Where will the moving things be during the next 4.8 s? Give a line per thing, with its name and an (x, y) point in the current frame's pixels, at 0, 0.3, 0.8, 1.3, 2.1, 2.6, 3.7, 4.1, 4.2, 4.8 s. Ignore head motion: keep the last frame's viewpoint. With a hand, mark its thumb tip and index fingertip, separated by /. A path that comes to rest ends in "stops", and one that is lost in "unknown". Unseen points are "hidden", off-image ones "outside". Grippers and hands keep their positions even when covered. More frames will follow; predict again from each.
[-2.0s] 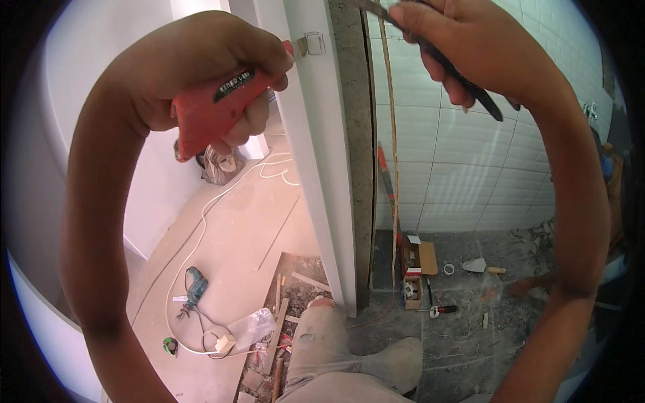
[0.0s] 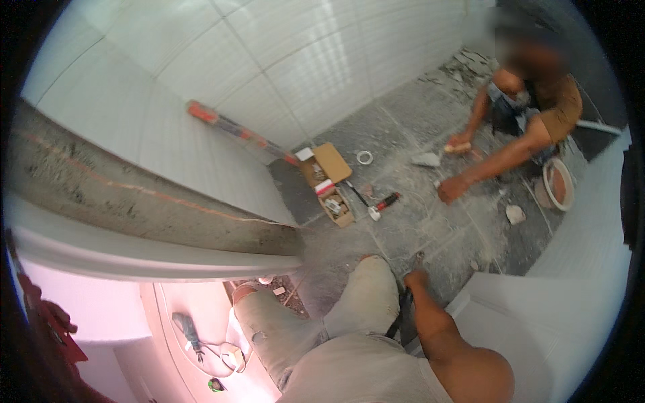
red utility knife: (45, 320) (55, 292) (64, 210) (49, 239) (54, 254) (108, 322) (276, 303) (276, 292) (273, 292) (253, 291)
right hand: (406, 273)/(416, 268) (304, 189)/(305, 183) (45, 289)/(63, 253) (49, 249)/(53, 232) (33, 238)/(48, 237) (87, 307)/(89, 283) (262, 299)/(273, 295) (267, 295)/(270, 287) (269, 298)/(268, 290) (260, 304)/(261, 294)

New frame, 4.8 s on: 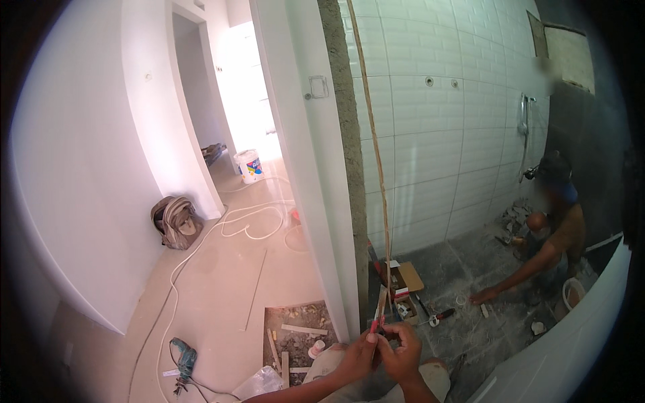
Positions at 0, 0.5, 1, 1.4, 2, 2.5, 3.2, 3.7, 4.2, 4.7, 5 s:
red utility knife: (375, 327) (378, 330) (380, 333) (377, 335) (387, 329) (383, 333) (388, 338) (287, 240) (264, 86) (266, 76) (308, 152)
rusty pincers with dark handles: (458, 368) (458, 368) (458, 368) (458, 368) (458, 368) (458, 368) (458, 368) (458, 368) (458, 368) (472, 360) (501, 328)
left hand: (373, 334)/(384, 341) (371, 334)/(389, 339) (373, 333)/(388, 342) (373, 339)/(382, 332) (378, 331)/(389, 330) (383, 334)/(382, 330) (388, 349)/(385, 336) (280, 266)/(277, 233) (255, 104)/(253, 88) (238, 93)/(244, 72) (293, 164)/(316, 128)
right hand: (376, 339)/(384, 330) (380, 342)/(388, 329) (379, 350)/(386, 335) (378, 352)/(383, 337) (383, 352)/(392, 336) (378, 341)/(388, 338) (438, 336)/(436, 336) (445, 367)/(448, 369) (444, 370)/(446, 371) (462, 368)/(462, 367) (490, 334)/(489, 340)

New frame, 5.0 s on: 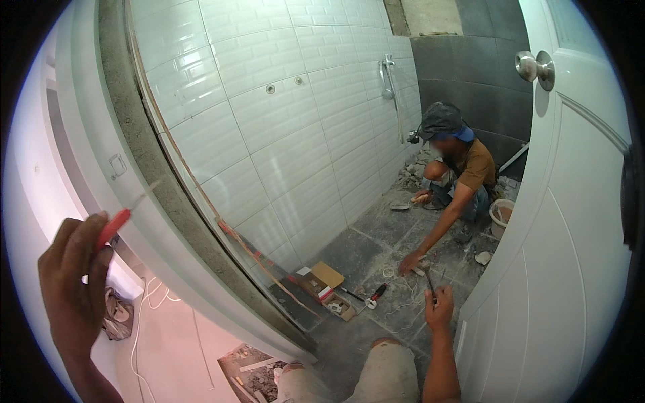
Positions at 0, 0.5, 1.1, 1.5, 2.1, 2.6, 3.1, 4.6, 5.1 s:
red utility knife: (109, 232) (297, 44) (381, 96) (285, 127) (260, 145) (270, 269) (149, 209) (91, 169) (95, 167)
rusty pincers with dark handles: (430, 287) (447, 278) (406, 320) (465, 332) (340, 282) (350, 259) (369, 210) (207, 226) (158, 200)
left hand: (107, 245)/(104, 212) (284, 52)/outside (345, 105)/(355, 58) (279, 132)/(286, 92) (248, 149)/(247, 126) (245, 287)/(258, 263) (134, 233)/(136, 210) (80, 188)/(76, 176) (76, 191)/(75, 179)
right hand: (428, 293)/(432, 298) (447, 281)/(437, 293) (408, 311)/(403, 325) (464, 288)/(429, 290) (342, 281)/(349, 303) (374, 347)/(381, 346) (398, 224)/(394, 237) (228, 247)/(225, 268) (162, 215)/(175, 249)

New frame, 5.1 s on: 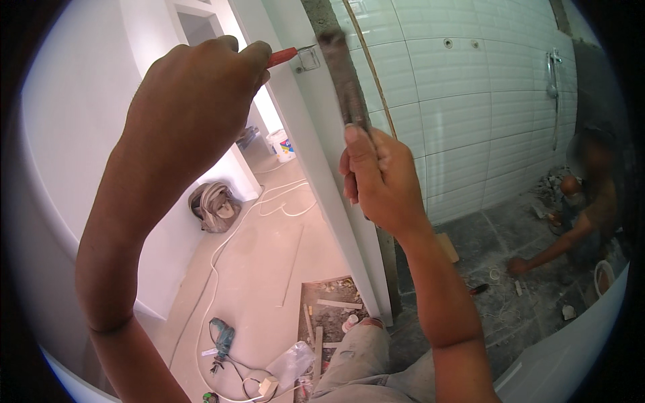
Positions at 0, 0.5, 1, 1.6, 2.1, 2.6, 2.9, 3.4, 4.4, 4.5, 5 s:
red utility knife: (276, 58) (278, 61) (274, 64) (273, 60) (276, 62) (276, 61) (280, 63) (275, 64) stops
rusty pincers with dark handles: (353, 111) (369, 108) (373, 116) (373, 119) (374, 120) (372, 110) (355, 110) (367, 111) (375, 108) (374, 100) (367, 99)
left hand: (244, 78)/(244, 65) (250, 84)/(247, 69) (253, 85)/(248, 64) (251, 78)/(248, 57) (258, 81)/(248, 68) (258, 82)/(245, 74) (261, 85)/(247, 78) (258, 83)/(252, 65) (258, 93)/(248, 81) (258, 90)/(246, 83) (256, 91)/(252, 72)
right hand: (354, 127)/(351, 168) (365, 122)/(356, 163) (371, 135)/(359, 172) (372, 137)/(363, 176) (374, 139)/(360, 176) (372, 132)/(359, 171) (353, 128)/(353, 165) (366, 131)/(361, 170) (375, 134)/(363, 173) (369, 125)/(359, 164) (360, 117)/(356, 159)

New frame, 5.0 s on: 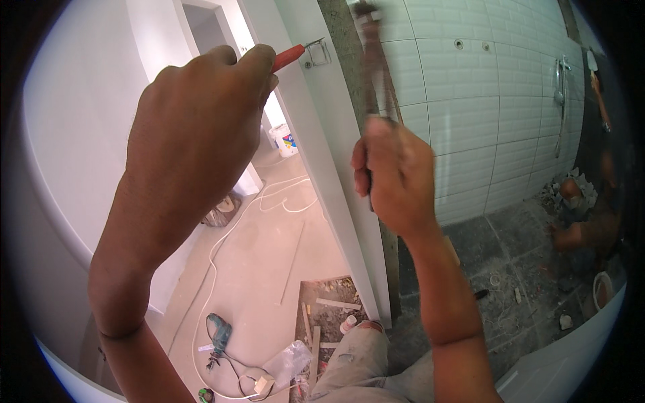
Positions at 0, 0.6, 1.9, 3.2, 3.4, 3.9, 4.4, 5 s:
red utility knife: (282, 59) (285, 55) (272, 68) (269, 65) (261, 69) (269, 75) (298, 60) (283, 73)
rusty pincers with dark handles: (381, 99) (410, 101) (396, 153) (434, 327) (433, 327) (433, 326) (437, 327) (440, 327)
left hand: (258, 85)/(254, 64) (259, 75)/(249, 61) (230, 103)/(239, 67) (219, 99)/(225, 74) (216, 101)/(222, 75) (236, 92)/(234, 75) (260, 95)/(264, 75) (245, 126)/(238, 118)
right hand: (373, 118)/(366, 163) (400, 103)/(377, 155) (389, 176)/(377, 222) (431, 323)/(427, 332) (426, 324)/(421, 339) (424, 325)/(422, 335) (432, 325)/(430, 331) (433, 328)/(433, 334)

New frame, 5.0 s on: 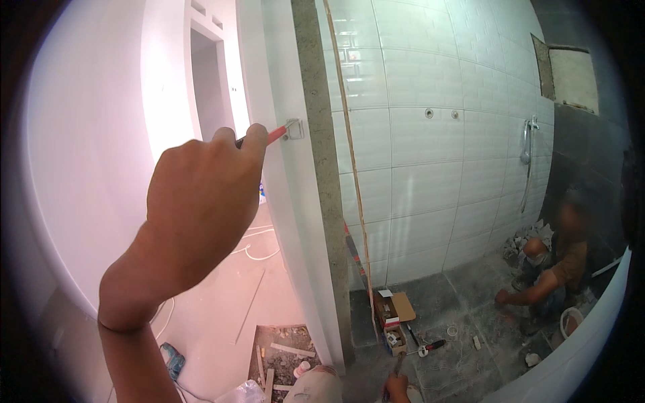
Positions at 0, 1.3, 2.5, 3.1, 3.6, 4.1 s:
red utility knife: (267, 138) (265, 128) (267, 130) (265, 132) (267, 136) (285, 173)
rusty pincers with dark handles: (396, 375) (403, 310) (368, 248) (327, 179) (335, 176) (379, 216)
left hand: (231, 177)/(226, 169) (247, 148)/(242, 137) (253, 145)/(245, 135) (248, 147)/(242, 136) (244, 154)/(241, 143) (265, 188)/(264, 168)
right hand: (389, 376)/(389, 381) (400, 314)/(390, 327) (360, 262)/(351, 284) (321, 196)/(329, 222) (326, 191)/(325, 222) (371, 223)/(357, 255)

